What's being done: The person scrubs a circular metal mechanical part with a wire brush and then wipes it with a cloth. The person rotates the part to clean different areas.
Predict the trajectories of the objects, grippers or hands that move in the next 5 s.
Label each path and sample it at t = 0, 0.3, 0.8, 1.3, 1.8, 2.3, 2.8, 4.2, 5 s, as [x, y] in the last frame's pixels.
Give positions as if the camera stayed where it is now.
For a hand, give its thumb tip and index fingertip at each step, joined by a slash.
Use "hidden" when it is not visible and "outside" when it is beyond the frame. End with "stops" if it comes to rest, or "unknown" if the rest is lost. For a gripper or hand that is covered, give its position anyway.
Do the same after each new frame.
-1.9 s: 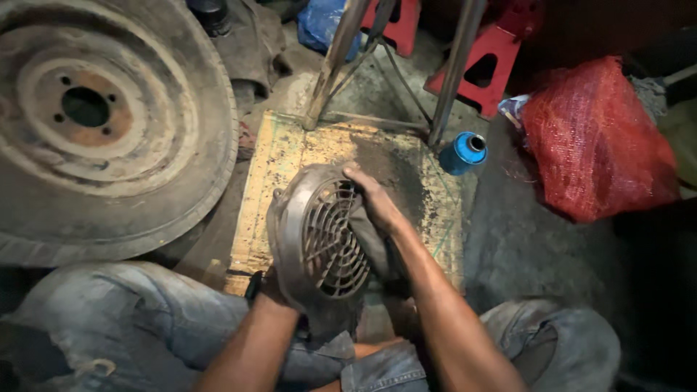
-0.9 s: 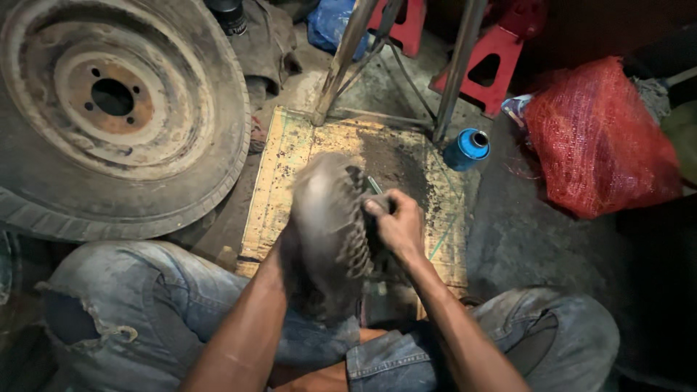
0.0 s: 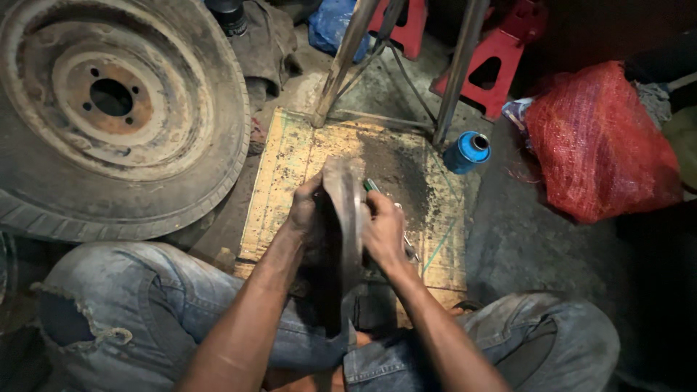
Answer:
round gray fan cover with grille: [342, 240] [327, 235] [317, 240] [309, 228] [298, 223] [306, 224] [311, 221] [327, 234] [324, 232]
dirty gray cloth rag: [372, 242] [357, 250] [363, 230] [357, 209] [366, 213] [372, 255] [370, 251] [379, 254] [376, 238]
left hand: [324, 169]/[349, 169] [332, 172]/[348, 172] [328, 182]/[336, 176] [298, 165]/[328, 166] [275, 186]/[303, 181] [281, 186]/[310, 178] [293, 188]/[320, 178] [313, 199]/[335, 187] [308, 191]/[333, 184]
right hand: [363, 204]/[365, 203] [357, 203]/[364, 205] [344, 213]/[347, 187] [355, 223]/[356, 187] [365, 235]/[373, 198] [354, 224]/[361, 214] [349, 219]/[347, 204] [384, 161]/[374, 184] [359, 228]/[362, 203]

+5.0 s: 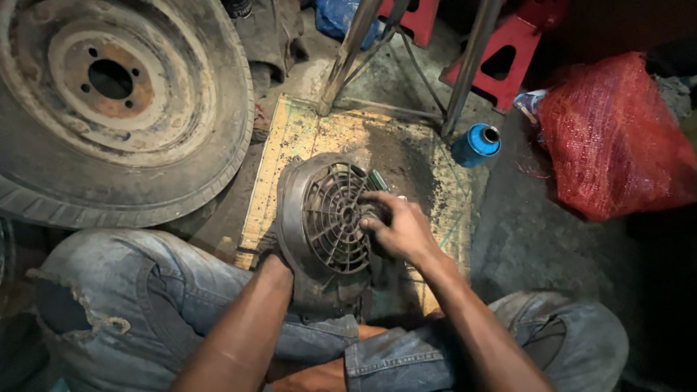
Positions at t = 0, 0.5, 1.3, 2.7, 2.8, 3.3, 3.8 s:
round gray fan cover with grille: [327, 226] [326, 222] [325, 212] [334, 210] [334, 210] [334, 210] [335, 219]
dirty gray cloth rag: [379, 234] [375, 245] [401, 223] [384, 234] [379, 240] [386, 242] [387, 244]
left hand: [311, 184]/[337, 178] [299, 169]/[329, 162] [280, 170]/[307, 157] [319, 182]/[347, 178] stops
right hand: [362, 223]/[365, 198] [365, 210]/[364, 201] [412, 180]/[401, 187] [374, 210]/[377, 192] [372, 213]/[370, 196] [373, 220]/[370, 205] [382, 165]/[377, 170]

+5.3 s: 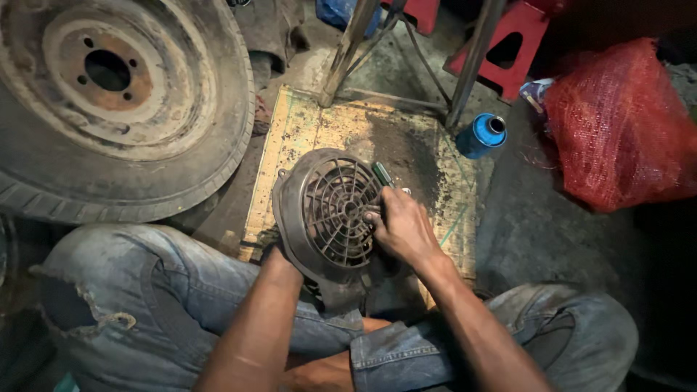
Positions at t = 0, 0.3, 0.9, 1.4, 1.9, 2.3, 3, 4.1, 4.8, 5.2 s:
round gray fan cover with grille: [330, 222] [335, 207] [326, 195] [329, 196] [336, 194] [340, 196] [345, 217] [326, 184] [328, 183] [338, 181]
dirty gray cloth rag: [381, 245] [381, 228] [395, 218] [410, 226] [387, 235] [390, 230] [393, 246] [367, 216] [382, 214] [401, 207]
left hand: [319, 183]/[343, 171] [295, 160]/[321, 144] [279, 156]/[300, 147] [284, 159]/[306, 136] [318, 169]/[347, 157] [321, 177]/[347, 167] [331, 201]/[359, 188] [277, 157]/[301, 148] [294, 167]/[314, 152] [303, 172]/[308, 140]
right hand: [370, 215]/[383, 203] [383, 209]/[375, 189] [413, 187]/[403, 198] [409, 192]/[404, 185] [372, 208]/[376, 195] [373, 209]/[379, 197] [408, 143]/[385, 148] [361, 205]/[364, 190] [403, 186]/[382, 188] [428, 185]/[411, 188]

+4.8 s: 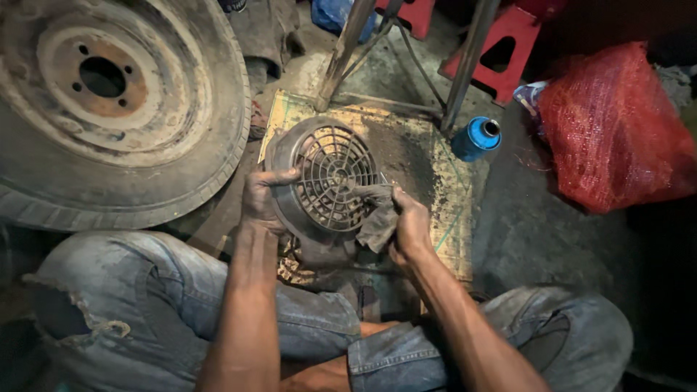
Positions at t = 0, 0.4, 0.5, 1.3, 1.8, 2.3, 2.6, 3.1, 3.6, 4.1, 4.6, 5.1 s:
round gray fan cover with grille: [323, 187] [333, 186] [334, 186] [326, 184] [332, 181] [335, 185] [338, 183] [341, 186] [342, 186] [337, 193] [338, 201] [326, 201]
dirty gray cloth rag: [378, 218] [397, 210] [398, 214] [408, 234] [380, 221] [374, 220] [377, 221] [380, 226] [379, 221] [386, 240] [374, 232] [360, 223]
left hand: [289, 172]/[309, 156] [298, 176]/[303, 145] [299, 175]/[304, 145] [290, 176]/[307, 151] [306, 164]/[325, 157] [311, 173]/[329, 166] [319, 173]/[337, 167] [323, 173]/[341, 169] [323, 172]/[344, 168] [322, 170]/[346, 165] unknown
right hand: [398, 190]/[378, 192] [423, 189]/[406, 191] [423, 190]/[407, 193] [410, 193]/[407, 195] [379, 204]/[375, 188] [366, 208]/[363, 192] [363, 208]/[367, 197] [365, 212]/[369, 203] [366, 216]/[373, 190] [371, 196]/[393, 175] [401, 152]/[389, 167] [342, 235]/[362, 207]

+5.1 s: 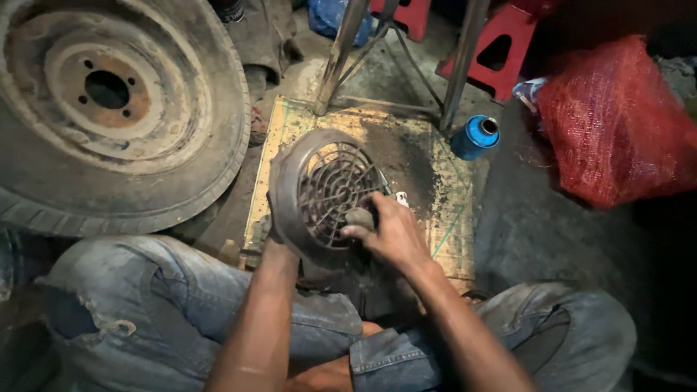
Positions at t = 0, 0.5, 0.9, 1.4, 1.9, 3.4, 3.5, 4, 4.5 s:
round gray fan cover with grille: [326, 200] [328, 197] [318, 179] [323, 180] [337, 178] [341, 177] [342, 177] [346, 183] [317, 202]
dirty gray cloth rag: [360, 222] [379, 228] [403, 219] [377, 235] [376, 210] [379, 210] [377, 207] [391, 223] [356, 204]
left hand: [280, 164]/[313, 150] [291, 177]/[299, 153] [274, 172]/[293, 154] [256, 161]/[287, 139] [307, 181]/[336, 183] [338, 202]/[350, 193] [346, 196]/[359, 191] [345, 169]/[349, 141] [324, 183]/[327, 158]
right hand: [342, 234]/[363, 206] [386, 203]/[385, 205] [440, 204]/[430, 201] [362, 211]/[366, 200] [363, 193]/[362, 183] [360, 198]/[363, 180] [360, 200]/[363, 180] [384, 144]/[385, 143] [340, 205]/[351, 185]

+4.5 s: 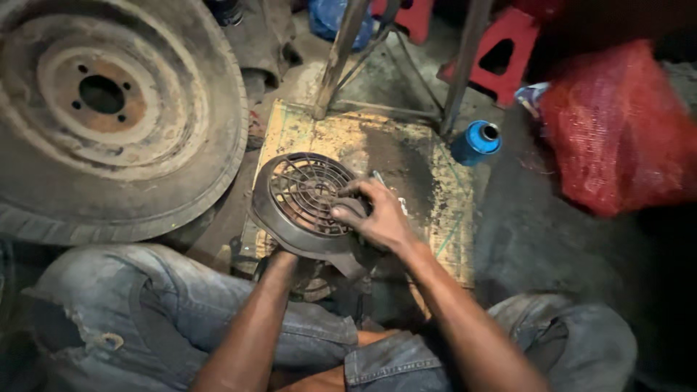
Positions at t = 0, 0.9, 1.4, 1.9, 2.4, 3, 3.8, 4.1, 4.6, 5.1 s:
round gray fan cover with grille: [310, 209] [315, 189] [330, 193] [374, 184] [395, 195] [377, 194] [372, 191] [353, 179] [351, 188] [358, 193]
dirty gray cloth rag: [351, 210] [377, 220] [383, 163] [409, 131] [430, 139] [431, 146] [413, 174] [407, 161] [402, 167] [392, 162]
left hand: [318, 189]/[321, 164] [276, 162]/[301, 155] [337, 204]/[329, 149] [363, 222]/[347, 156] [360, 232]/[358, 175] [348, 233]/[349, 157] [360, 219]/[363, 152] [366, 218]/[371, 189] [357, 217]/[361, 192] [351, 223]/[357, 171]
right hand: [334, 211]/[345, 191] [378, 224]/[387, 200] [391, 167]/[387, 121] [419, 112]/[424, 102] [425, 122]/[424, 103] [429, 136]/[426, 125] [403, 147]/[396, 151] [363, 156]/[361, 153] [346, 162]/[348, 160] [395, 157]/[389, 156]

